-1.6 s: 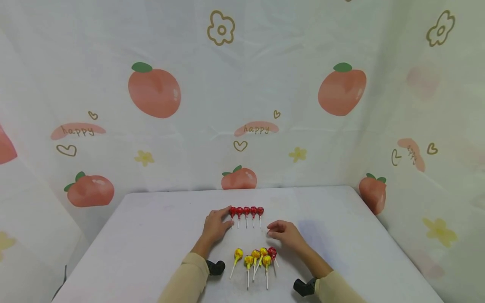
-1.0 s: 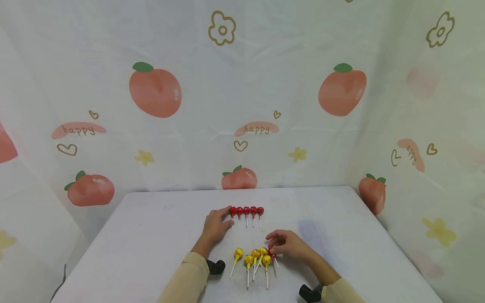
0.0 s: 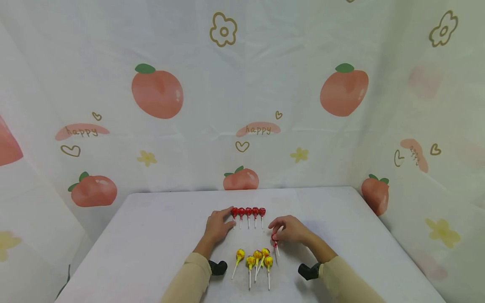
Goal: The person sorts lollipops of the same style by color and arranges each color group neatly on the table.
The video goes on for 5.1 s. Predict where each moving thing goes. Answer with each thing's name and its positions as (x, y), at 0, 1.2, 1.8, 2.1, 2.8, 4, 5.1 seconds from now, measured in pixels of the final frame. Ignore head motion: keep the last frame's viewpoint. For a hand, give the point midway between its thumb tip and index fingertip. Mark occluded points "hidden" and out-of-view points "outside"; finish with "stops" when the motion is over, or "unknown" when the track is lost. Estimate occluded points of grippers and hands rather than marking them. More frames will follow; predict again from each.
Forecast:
red lollipop: (275, 242) (271, 214) stops
left hand: (232, 216) (232, 216) (232, 216) (232, 216) (232, 216) (232, 214) (225, 226)
right hand: (268, 234) (268, 209) (267, 213) (266, 213) (266, 213) (269, 210) (268, 229)

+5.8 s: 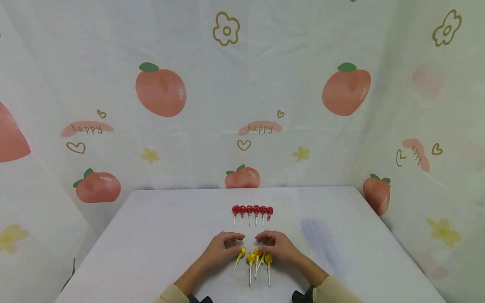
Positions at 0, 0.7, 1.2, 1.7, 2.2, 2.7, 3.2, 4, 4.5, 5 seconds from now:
yellow lollipop: (240, 255) (241, 253) (237, 240) (232, 231) stops
yellow lollipop: (258, 254) (258, 254) (258, 254) (258, 254) (258, 254) (258, 252) (257, 249) (247, 227) (245, 225) (242, 229)
left hand: (242, 244) (245, 250) (239, 236) (233, 229) stops
right hand: (254, 246) (253, 252) (253, 252) (253, 253) (253, 253) (253, 251) (252, 247) (243, 225) (241, 223) (238, 228)

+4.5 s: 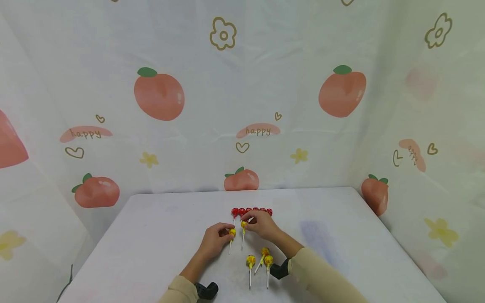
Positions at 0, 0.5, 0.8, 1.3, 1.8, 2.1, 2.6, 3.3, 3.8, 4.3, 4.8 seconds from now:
right hand: (240, 226) (237, 231) (235, 234) (234, 235) (235, 235) (235, 234) (234, 234) (236, 233) (240, 228) (245, 231) (244, 256)

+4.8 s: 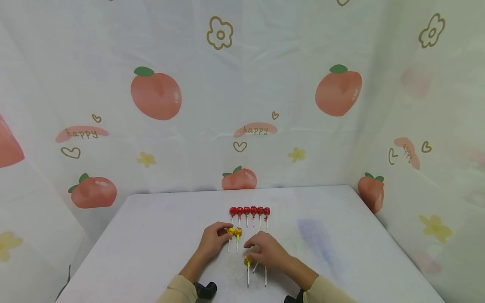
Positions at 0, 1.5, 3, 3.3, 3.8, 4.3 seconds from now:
yellow lollipop: (249, 263) (247, 234) stops
right hand: (242, 254) (242, 232) stops

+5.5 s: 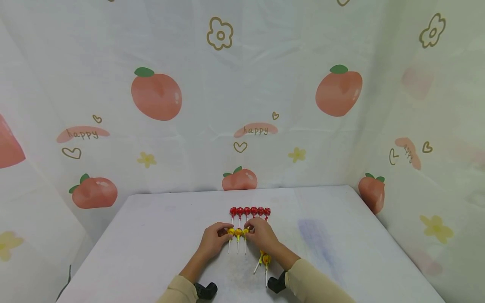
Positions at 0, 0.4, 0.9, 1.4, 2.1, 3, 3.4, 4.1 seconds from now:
yellow lollipop: (262, 253) (262, 253) (262, 253) (262, 253) (262, 253) (264, 252) (263, 246) (258, 233)
right hand: (241, 235) (242, 234) (243, 233) (245, 234) (255, 246) (257, 254) (258, 246) (252, 233)

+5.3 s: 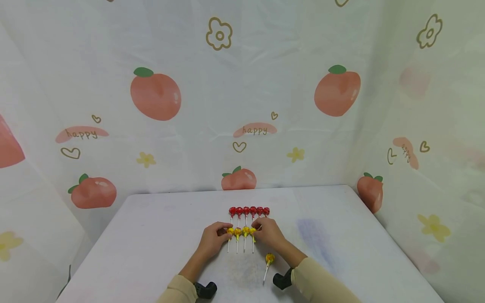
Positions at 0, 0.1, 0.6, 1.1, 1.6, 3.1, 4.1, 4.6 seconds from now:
yellow lollipop: (269, 261) (269, 261) (269, 261) (269, 261) (269, 261) (269, 261) (268, 260) (267, 248)
right hand: (249, 233) (249, 233) (250, 232) (250, 232) (250, 232) (261, 241) (265, 260) (262, 248)

